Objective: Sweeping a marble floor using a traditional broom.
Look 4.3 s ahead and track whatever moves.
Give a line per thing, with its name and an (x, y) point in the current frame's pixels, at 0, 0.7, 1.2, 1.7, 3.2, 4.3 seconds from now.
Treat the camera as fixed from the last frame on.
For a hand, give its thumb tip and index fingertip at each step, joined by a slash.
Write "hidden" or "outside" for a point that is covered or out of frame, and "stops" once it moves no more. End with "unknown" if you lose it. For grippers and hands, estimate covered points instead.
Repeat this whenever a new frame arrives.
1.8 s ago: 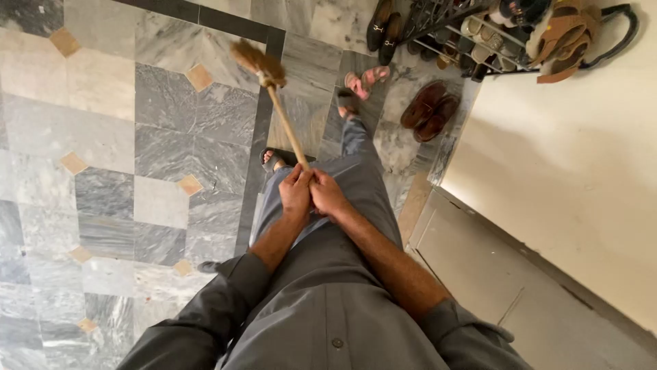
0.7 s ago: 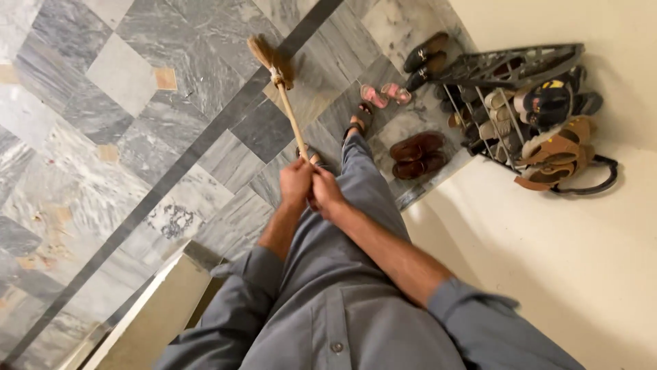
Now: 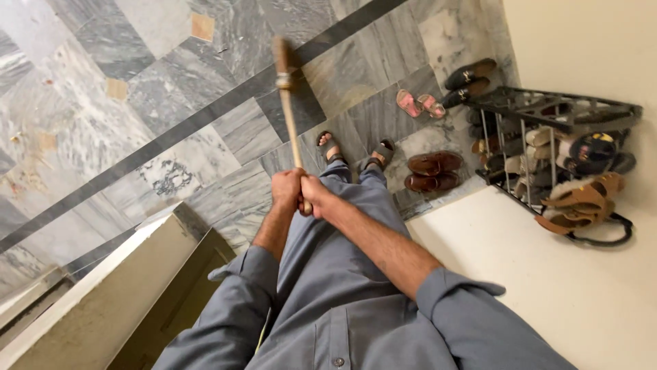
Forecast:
straw broom with wooden handle: (287, 108) (408, 52) (297, 36) outside outside outside
left hand: (301, 170)/(303, 177) (387, 138)/(384, 153) (336, 106)/(343, 120) (416, 82)/(423, 93) outside outside
right hand: (296, 176)/(297, 189) (383, 137)/(372, 155) (331, 114)/(340, 128) (418, 84)/(407, 105) outside outside

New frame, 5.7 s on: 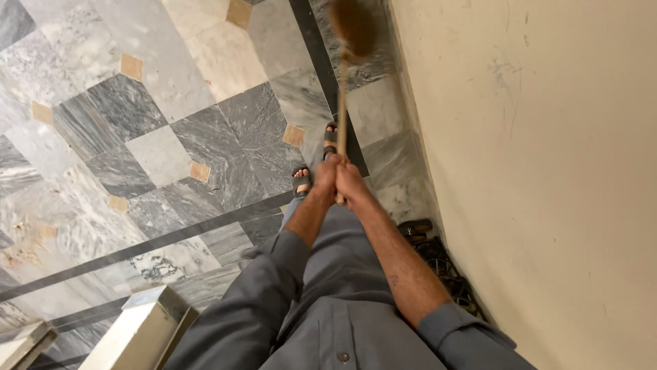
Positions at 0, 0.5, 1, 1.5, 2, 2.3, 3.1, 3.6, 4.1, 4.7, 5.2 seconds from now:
straw broom with wooden handle: (343, 82) (262, 58) (298, 8) outside outside outside outside outside outside outside outside
left hand: (338, 154)/(347, 162) (305, 146)/(319, 149) (313, 92)/(325, 100) (267, 48)/(285, 56) (226, 17)/(244, 28) outside outside outside outside outside outside
right hand: (338, 159)/(328, 161) (312, 152)/(306, 164) (313, 97)/(305, 105) (274, 53)/(269, 68) (227, 17)/(219, 32) outside/(214, 10) outside outside outside outside outside

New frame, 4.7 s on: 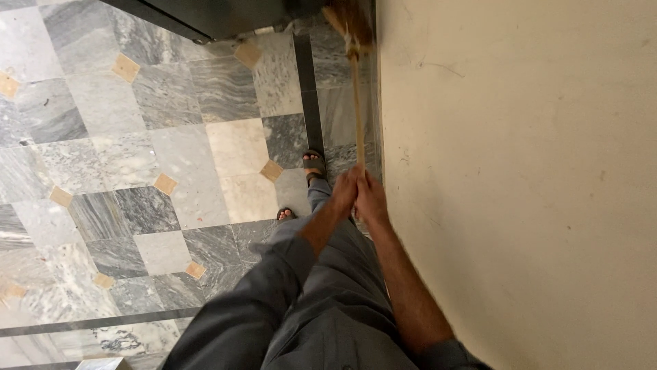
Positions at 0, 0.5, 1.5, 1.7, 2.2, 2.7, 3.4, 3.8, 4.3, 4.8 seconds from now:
straw broom with wooden handle: (356, 82) (361, 61) (213, 158) (239, 167) (192, 192) (117, 246) (226, 262) (141, 224) (215, 320) (200, 293)
left hand: (356, 167)/(366, 182) (363, 114)/(367, 125) (265, 211)/(274, 222) (279, 233)/(292, 237) (234, 235)/(247, 244) (211, 260)/(225, 259) (264, 223)/(276, 218) (206, 194)/(223, 186) (247, 270)/(249, 260) (227, 241)/(238, 235)
right hand: (360, 174)/(352, 177) (366, 118)/(364, 134) (267, 225)/(266, 240) (277, 251)/(271, 269) (230, 242)/(237, 263) (198, 285)/(212, 290) (267, 241)/(268, 240) (189, 229)/(194, 228) (249, 281)/(243, 276) (224, 270)/(225, 271)

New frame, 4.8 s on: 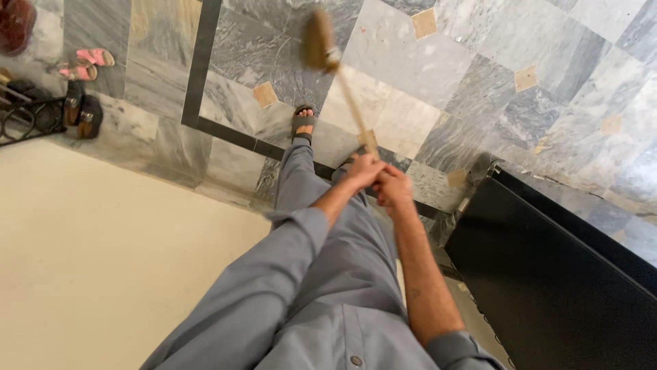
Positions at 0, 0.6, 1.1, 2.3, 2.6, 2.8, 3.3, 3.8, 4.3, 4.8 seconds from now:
straw broom with wooden handle: (342, 82) (335, 16) (222, 93) outside outside outside outside outside outside outside
left hand: (383, 162)/(380, 168) (360, 132)/(358, 121) (293, 147)/(297, 154) (272, 45)/(264, 33) (337, 12)/(332, 18) outside outside outside outside outside
right hand: (376, 172)/(371, 167) (351, 142)/(348, 137) (281, 154)/(277, 150) (261, 47)/(256, 42) (321, 3)/outside outside outside outside outside outside

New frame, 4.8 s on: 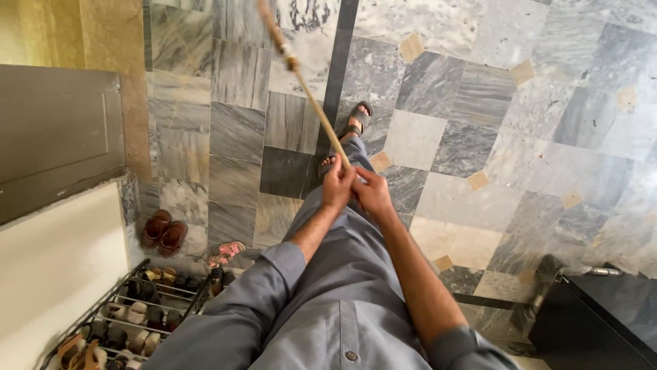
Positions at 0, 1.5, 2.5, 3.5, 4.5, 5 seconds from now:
straw broom with wooden handle: (302, 82) outside outside outside outside outside
left hand: (353, 167)/(344, 153) (372, 39)/(367, 29) outside outside outside outside
right hand: (351, 179)/(345, 171) (373, 38)/(366, 33) outside outside outside outside

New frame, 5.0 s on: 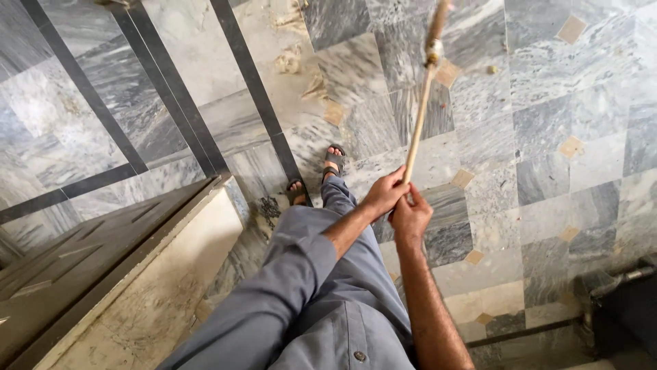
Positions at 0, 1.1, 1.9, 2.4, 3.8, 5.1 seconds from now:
straw broom with wooden handle: (427, 84) (402, 25) outside outside outside outside
left hand: (407, 186)/(405, 164) (378, 113)/(380, 97) (238, 55)/(232, 42) (304, 32)/(315, 22) outside outside
right hand: (403, 190)/(406, 182) (366, 107)/(364, 105) (228, 60)/(228, 56) (291, 26)/(291, 22) outside outside

